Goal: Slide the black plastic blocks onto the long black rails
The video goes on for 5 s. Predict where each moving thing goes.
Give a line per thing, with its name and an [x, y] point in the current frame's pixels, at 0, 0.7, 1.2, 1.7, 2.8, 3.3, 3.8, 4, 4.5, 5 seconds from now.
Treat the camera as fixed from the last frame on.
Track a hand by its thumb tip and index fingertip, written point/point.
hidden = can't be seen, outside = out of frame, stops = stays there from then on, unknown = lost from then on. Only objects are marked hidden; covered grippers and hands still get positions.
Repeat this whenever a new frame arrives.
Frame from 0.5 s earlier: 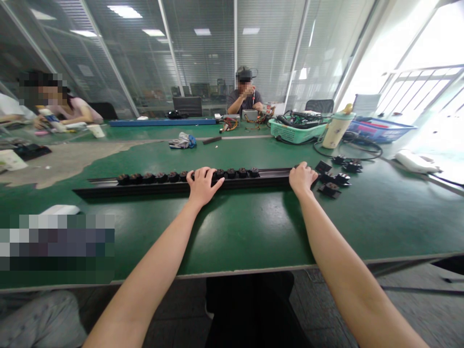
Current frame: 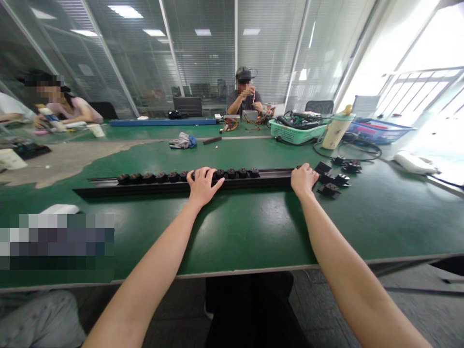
black plastic block: [297, 170] [298, 170] [301, 169] [305, 169] [308, 169] [309, 169] stops
right hand: [297, 170]/[302, 169] [296, 170]/[302, 170] [296, 169]/[301, 169] [301, 169]/[305, 170] [304, 169]/[308, 170] [305, 169]/[309, 169] stops

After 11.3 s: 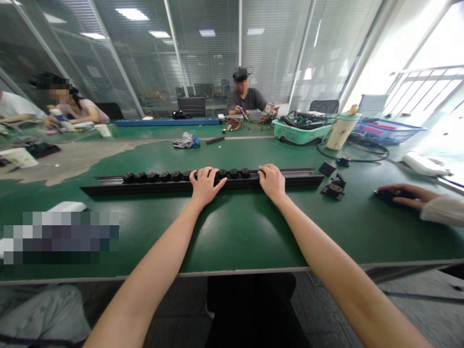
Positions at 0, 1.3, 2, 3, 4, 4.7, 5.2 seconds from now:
black plastic block: [262, 173] [267, 172] [269, 172] [270, 172] [272, 172] stops
right hand: [261, 172]/[256, 170] [262, 171]/[265, 167] [263, 171]/[272, 171] [265, 171]/[274, 172] [268, 170]/[276, 172] stops

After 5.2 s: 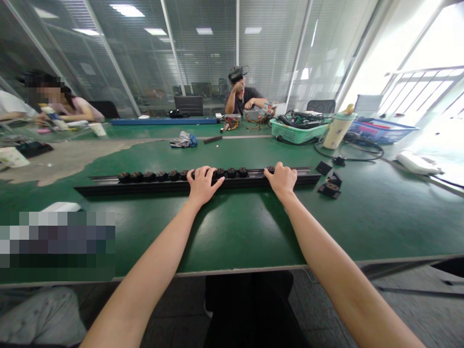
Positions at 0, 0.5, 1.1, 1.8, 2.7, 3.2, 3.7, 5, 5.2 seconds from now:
black plastic block: [272, 170] [272, 171] [273, 170] [274, 170] [276, 170] [279, 170] stops
right hand: [268, 169]/[276, 171] [268, 169]/[275, 171] [270, 169]/[277, 171] [271, 169]/[278, 171] [272, 169]/[280, 170] [275, 169]/[284, 170] stops

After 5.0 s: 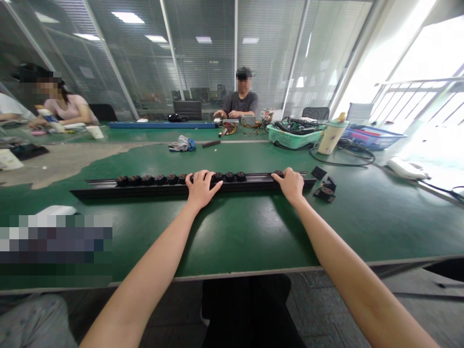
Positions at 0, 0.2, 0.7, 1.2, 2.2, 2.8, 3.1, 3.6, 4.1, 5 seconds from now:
black plastic block: [279, 175] [279, 175] [281, 175] [282, 175] [286, 175] [289, 174] [289, 174] [290, 174] [294, 174] [296, 174]
right hand: [275, 174]/[283, 176] [275, 174]/[283, 177] [277, 173]/[285, 176] [278, 173]/[285, 175] [281, 173]/[289, 176] [284, 173]/[292, 175] [285, 173]/[293, 175] [286, 173]/[294, 176] [289, 173]/[296, 175] [291, 176]/[297, 176]

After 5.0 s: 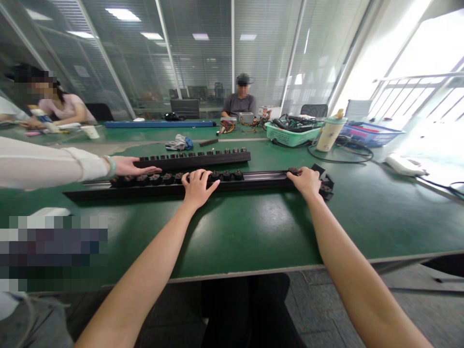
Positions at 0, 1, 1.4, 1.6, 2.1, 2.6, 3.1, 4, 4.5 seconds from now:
black plastic block: [294, 172] [297, 172] [298, 171] [299, 172] [301, 172] [302, 172] [304, 172] [308, 172] [310, 171]
right hand: [288, 174]/[295, 175] [292, 173]/[298, 175] [293, 173]/[299, 175] [294, 173]/[300, 172] [296, 173]/[301, 170] [297, 173]/[303, 170] [299, 173]/[304, 170] [302, 173]/[307, 170] [304, 173]/[308, 170]

